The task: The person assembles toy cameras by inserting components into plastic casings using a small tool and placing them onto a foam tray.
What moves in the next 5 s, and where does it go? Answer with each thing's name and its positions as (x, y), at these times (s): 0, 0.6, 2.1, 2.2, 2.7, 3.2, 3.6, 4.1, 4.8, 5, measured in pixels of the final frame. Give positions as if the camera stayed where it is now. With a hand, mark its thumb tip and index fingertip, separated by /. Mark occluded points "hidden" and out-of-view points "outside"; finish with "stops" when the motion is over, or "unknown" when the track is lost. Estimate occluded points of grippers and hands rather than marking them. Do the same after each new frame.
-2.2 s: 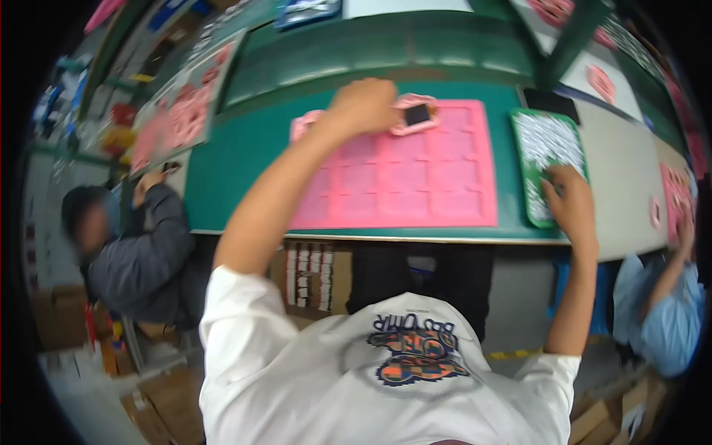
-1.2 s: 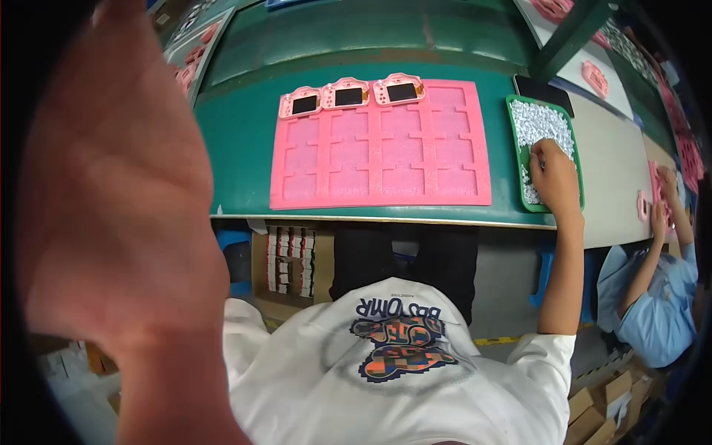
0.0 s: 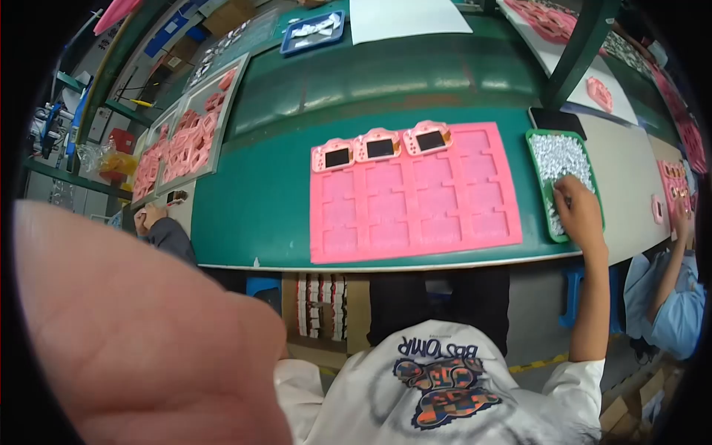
pink toy camera casing: hidden hidden (218, 202) (218, 202) (216, 193) (404, 200) (474, 226) (474, 227) (403, 211) (380, 201)
small thin metal tool: hidden hidden hidden hidden hidden (507, 193) (535, 246) (528, 252) hidden hidden
left hand: (127, 423)/(113, 418) outside (231, 204)/(209, 205) (231, 204)/(208, 210) (227, 202)/(221, 199) (387, 233)/(388, 218) (451, 249)/(457, 244) (455, 257)/(456, 249) (397, 242)/(397, 228) (380, 229)/(378, 217)
right hand: (564, 192)/(563, 185) (560, 190)/(557, 176) (525, 202)/(521, 192) (503, 207)/(498, 196) (493, 211)/(485, 204) (495, 205)/(492, 204) (503, 233)/(508, 231) (509, 242)/(504, 233) (562, 208)/(558, 198) (562, 184)/(561, 176)

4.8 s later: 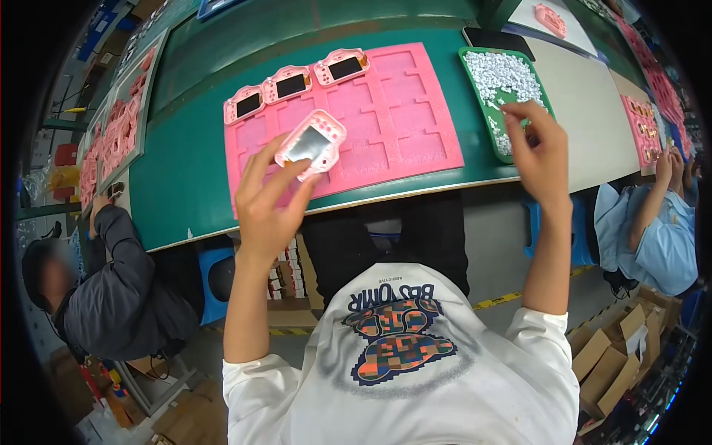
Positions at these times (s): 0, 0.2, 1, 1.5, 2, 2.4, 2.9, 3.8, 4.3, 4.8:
pink toy camera casing: (311, 144) (289, 139) (290, 137) (290, 139) (291, 140) (294, 141) (299, 142) (313, 147) stops
left hand: (310, 179)/(306, 164) (294, 170)/(289, 156) (294, 165)/(289, 153) (295, 165)/(288, 154) (295, 168)/(290, 157) (297, 171)/(292, 160) (302, 175)/(295, 161) (318, 177)/(312, 166) stops
right hand: (507, 122)/(501, 112) (507, 101)/(505, 93) (501, 96)/(500, 92) (508, 102)/(501, 94) (503, 97)/(502, 95) (507, 100)/(505, 98) (503, 101)/(500, 97) (379, 132)/(378, 126) (377, 127)/(376, 120) (353, 138)/(349, 132)

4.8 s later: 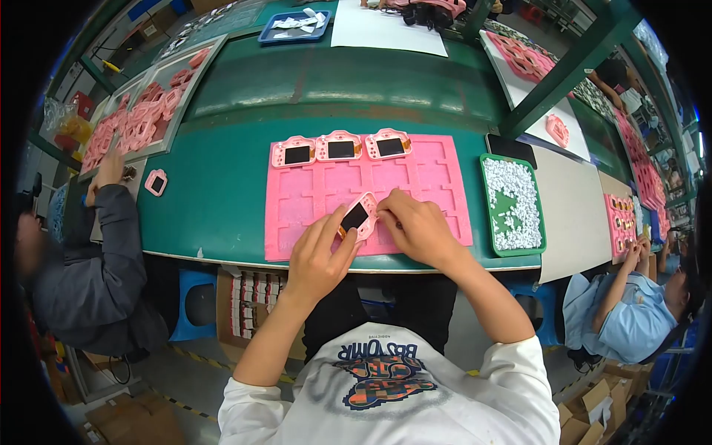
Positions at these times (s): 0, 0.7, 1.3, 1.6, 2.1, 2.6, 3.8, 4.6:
pink toy camera casing: (357, 217) (356, 214) (354, 282) (380, 327) (399, 350) (400, 343) (438, 149) (435, 147)
small thin metal tool: hidden hidden (477, 246) (480, 331) (481, 340) (492, 342) hidden hidden
left hand: (352, 240)/(351, 230) (347, 237)/(350, 224) (385, 294)/(375, 252) (416, 326)/(430, 293) (434, 345)/(456, 313) (436, 343)/(451, 313) (421, 135)/(411, 137) (171, 191)/(156, 194)
right hand: (389, 216)/(387, 211) (383, 220)/(381, 215) (405, 278)/(394, 271) (571, 399)/(546, 381) (590, 373)/(545, 373) (608, 361)/(567, 368) (517, 210)/(512, 208) (423, 227)/(416, 218)

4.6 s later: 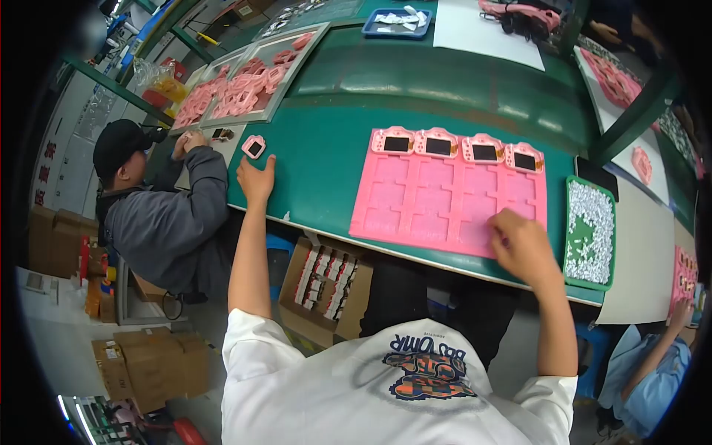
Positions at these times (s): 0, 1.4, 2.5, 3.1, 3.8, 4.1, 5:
pink toy camera casing: (254, 147) (475, 212) (506, 245) (492, 315) (498, 339) (496, 332) (487, 335)
small thin metal tool: hidden (519, 264) (544, 305) (568, 343) (564, 364) (565, 361) (533, 372)
left hand: (268, 157)/(252, 157) (434, 224)/(443, 225) (473, 278)/(491, 240) (514, 324)/(539, 295) (520, 345)/(548, 326) (520, 337)/(545, 323) (521, 345)/(543, 329)
right hand: (502, 235)/(497, 225) (493, 236)/(495, 229) (522, 266)/(525, 257) outside/(570, 437) outside/(587, 426) (617, 443)/(587, 419) outside

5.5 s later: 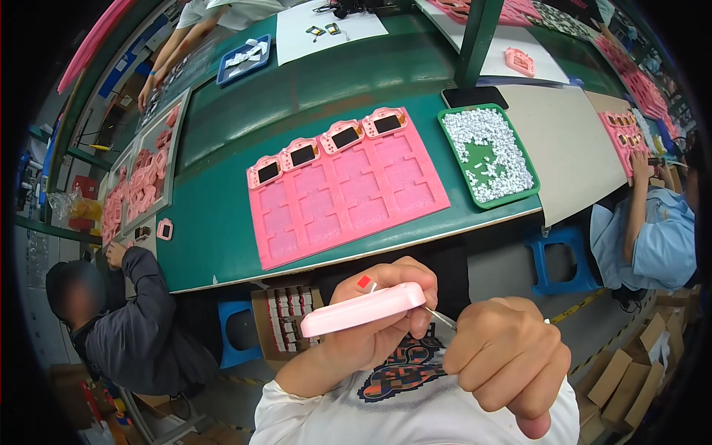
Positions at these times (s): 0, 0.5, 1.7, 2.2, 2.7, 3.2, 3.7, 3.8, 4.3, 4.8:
pink toy camera casing: (363, 309) (370, 304) (270, 209) stops
pink toy camera casing: (165, 229) (165, 229) (165, 229) (165, 229) (166, 224) (235, 199) (328, 185) (341, 183) (372, 190) (387, 198)
small thin metal tool: (444, 319) (444, 306) hidden hidden hidden hidden (427, 172) (436, 188) (422, 219) hidden
left hand: (408, 302)/(425, 273) (409, 297)/(425, 272) (254, 211)/(255, 207) (204, 221)/(188, 215) (172, 220)/(166, 223) (254, 220)/(247, 207) (330, 213)/(331, 206) (336, 211)/(338, 206) (355, 218)/(359, 217) (361, 226)/(366, 227)
right hand: (528, 437)/(530, 387) (583, 379)/(527, 372) (486, 169)/(486, 166) (486, 167)/(483, 166) (435, 183)/(429, 177) (412, 177)/(411, 176) (406, 171)/(401, 170) (403, 182)/(398, 180) (401, 199)/(401, 195) (414, 199)/(413, 196)

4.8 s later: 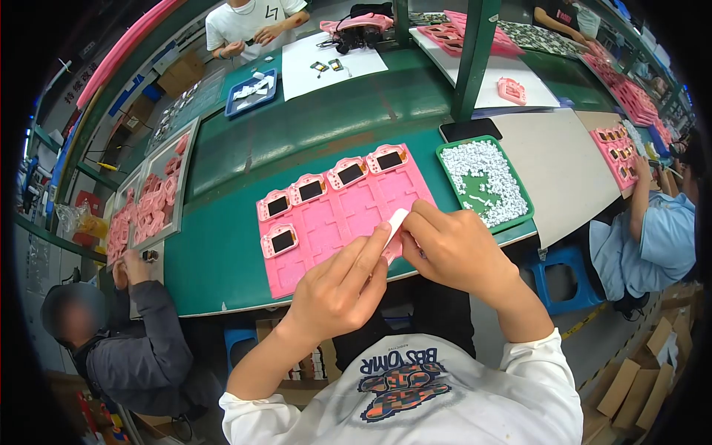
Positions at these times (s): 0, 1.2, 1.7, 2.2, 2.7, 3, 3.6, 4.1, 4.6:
pink toy camera casing: (393, 231) (389, 237) (361, 274) (373, 319) (380, 328) (388, 327) (395, 334) (351, 295) (320, 223)
small thin metal tool: hidden hidden (467, 228) (445, 328) (440, 328) (449, 332) (458, 338) hidden hidden
left hand: (368, 256)/(374, 257) (370, 262)/(374, 255) (376, 291)/(328, 239) (404, 326)/(416, 295) (414, 336)/(430, 304) (420, 341)/(435, 312) (428, 340)/(438, 322) (356, 302)/(363, 276) (299, 220)/(300, 215)
right hand: (416, 232)/(415, 228) (411, 234)/(407, 225) (405, 270)/(391, 261) (583, 328)/(549, 339) (552, 353)/(538, 337) (542, 382)/(541, 348) (535, 396)/(534, 369) (503, 293)/(512, 299) (481, 197)/(482, 194)

